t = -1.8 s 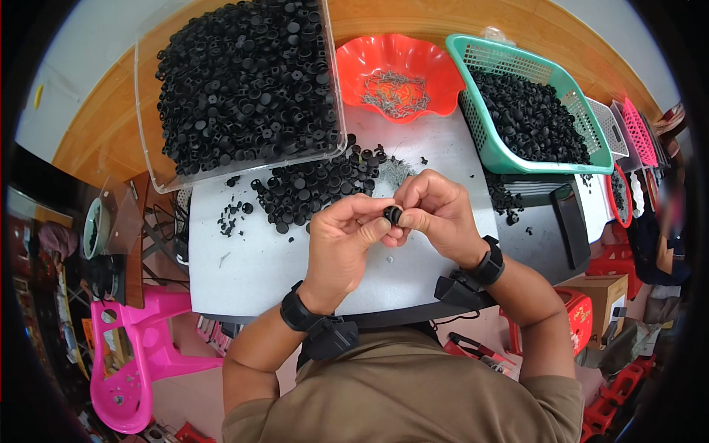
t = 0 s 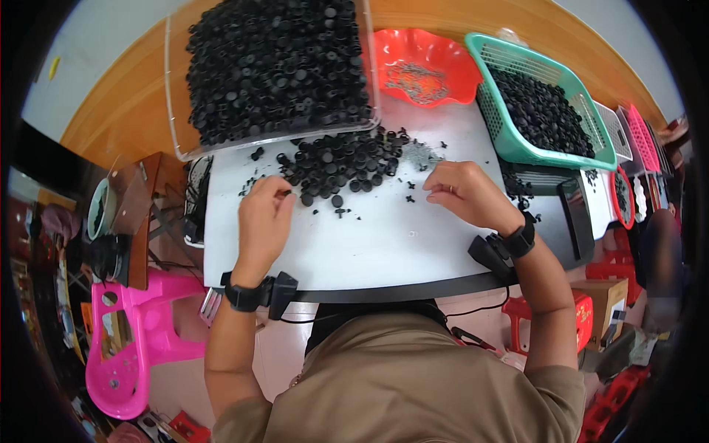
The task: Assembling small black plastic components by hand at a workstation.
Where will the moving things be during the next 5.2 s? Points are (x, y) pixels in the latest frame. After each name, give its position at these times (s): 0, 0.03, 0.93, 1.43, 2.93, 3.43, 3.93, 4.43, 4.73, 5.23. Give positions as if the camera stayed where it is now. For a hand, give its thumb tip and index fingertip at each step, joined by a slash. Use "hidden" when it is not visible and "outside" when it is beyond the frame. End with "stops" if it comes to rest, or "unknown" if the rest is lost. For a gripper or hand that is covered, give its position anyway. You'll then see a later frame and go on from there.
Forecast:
small black plastic disc: (286, 193) (286, 193) (390, 202) (391, 201) (395, 204) (399, 208) (411, 190) (423, 191) stops
left hand: (290, 199)/(290, 191) (289, 198)/(289, 191) (390, 213)/(393, 199) (395, 213)/(393, 198) (386, 208)/(397, 196) (394, 214)/(402, 203) (410, 205)/(412, 182) (419, 200)/(422, 188) (372, 200)/(371, 176) (279, 190)/(269, 177)
right hand: (435, 197)/(435, 190) (437, 196)/(437, 190) (430, 172)/(430, 164) (426, 164)/(426, 161) (406, 200)/(413, 198) (403, 199)/(417, 200) (417, 196)/(411, 176) (431, 191)/(427, 186) (430, 187)/(425, 184) (427, 187)/(424, 184)

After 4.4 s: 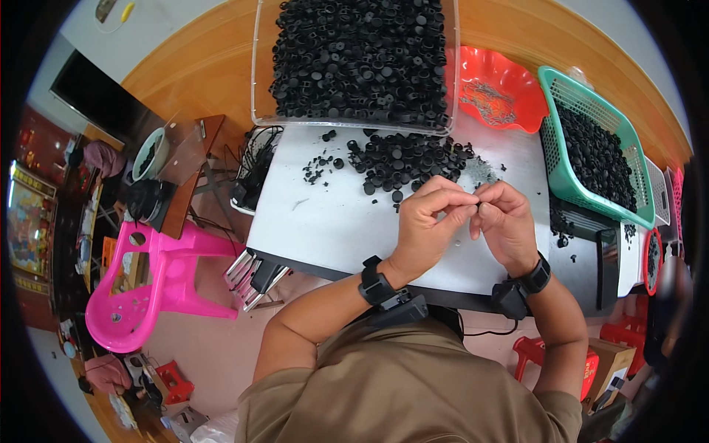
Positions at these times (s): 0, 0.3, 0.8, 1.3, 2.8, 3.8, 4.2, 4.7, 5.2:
black plastic cap: hidden hidden (337, 166) (458, 199) (469, 195) (467, 196) (469, 202) (470, 205) (470, 194)
left hand: (472, 211)/(477, 201) (430, 201)/(434, 179) (341, 174)/(334, 159) (457, 208)/(468, 188) (461, 202)/(469, 184) (461, 202)/(473, 183) (462, 206)/(474, 189) (463, 210)/(473, 193) (464, 199)/(467, 184)
right hand: (484, 206)/(482, 200) (484, 202)/(480, 198) (481, 201)/(479, 198) (480, 204)/(478, 195) (480, 203)/(480, 195) (480, 199)/(481, 199) (480, 201)/(482, 200) (478, 206)/(480, 205) (482, 204)/(486, 184)

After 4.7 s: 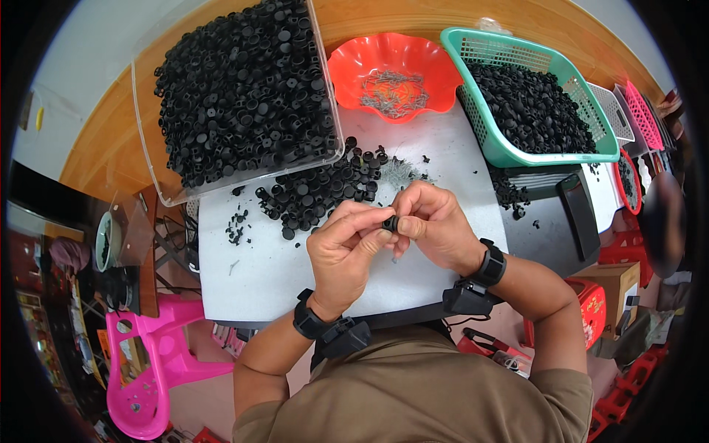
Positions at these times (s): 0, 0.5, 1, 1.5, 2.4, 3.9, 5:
black plastic cap: (391, 224) (388, 212) (526, 101) hidden hidden hidden hidden
left hand: (385, 231)/(389, 210) (382, 220)/(381, 202) (301, 246)/(306, 245) (271, 249)/(274, 248) (244, 193)/(236, 175) (298, 195)/(296, 169) (244, 221)/(249, 208)
right hand: (399, 222)/(403, 219) (403, 220)/(401, 196) (522, 111)/(520, 98) (400, 188)/(402, 182) (423, 186)/(424, 185) (436, 195)/(437, 195) (434, 192)/(429, 191)

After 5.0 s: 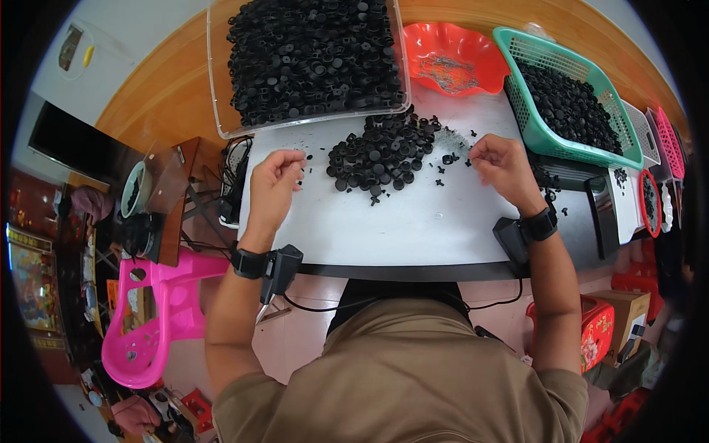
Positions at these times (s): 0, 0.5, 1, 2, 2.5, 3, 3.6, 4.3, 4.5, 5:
small black plastic disc: hidden hidden hidden hidden hidden (339, 181) (373, 187) (434, 177) stops
left hand: (298, 165)/(304, 154) (273, 197)/(271, 189) (299, 193)/(298, 188) (308, 189)/(307, 177) (342, 189)/(340, 176) (346, 186)/(344, 175) (381, 194)/(381, 190) (424, 184)/(425, 177) stops
right hand: (478, 163)/(474, 162) (477, 163)/(473, 160) (477, 165)/(473, 162) (477, 165)/(474, 163) (477, 167)/(475, 165) (475, 168)/(473, 166) (454, 195)/(453, 186) (444, 190)/(445, 187) (444, 187)/(445, 187) (445, 183)/(447, 181)

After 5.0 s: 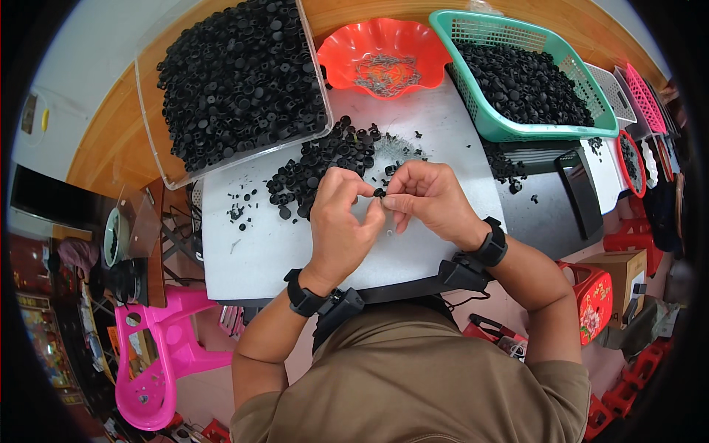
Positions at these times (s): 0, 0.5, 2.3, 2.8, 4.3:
black plastic cap: hidden hidden (361, 203) (371, 205) (381, 204)
left hand: (369, 203)/(368, 194) (375, 198)/(384, 197) (356, 209)/(361, 196) (361, 214)/(369, 197) (377, 212)/(382, 195)
right hand: (389, 198)/(391, 195) (393, 205)/(386, 191) (397, 210)/(392, 197) (388, 214)/(387, 203) (393, 208)/(395, 206)

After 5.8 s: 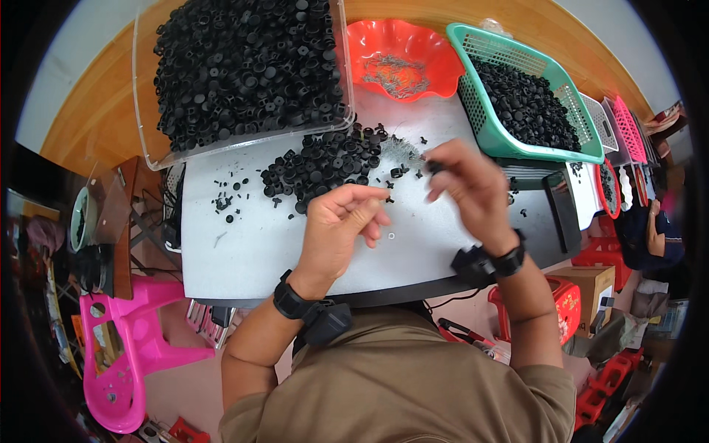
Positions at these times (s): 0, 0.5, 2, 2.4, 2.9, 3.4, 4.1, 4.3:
small black plastic disc: hidden hidden hidden hidden (281, 190) (297, 202) (372, 217) (381, 217)
left hand: (375, 199)/(386, 195) (326, 180)/(335, 175) (275, 222)/(278, 218) (283, 203)/(283, 185) (279, 198)/(278, 185) (300, 212)/(294, 200) (368, 223)/(370, 214) (375, 223)/(379, 214)
right hand: (438, 177)/(433, 157) (464, 160)/(462, 154) (422, 184)/(412, 153) (424, 175)/(417, 171) (432, 188)/(428, 180) (408, 221)/(407, 215) (401, 222)/(399, 219) (400, 219)/(397, 217)

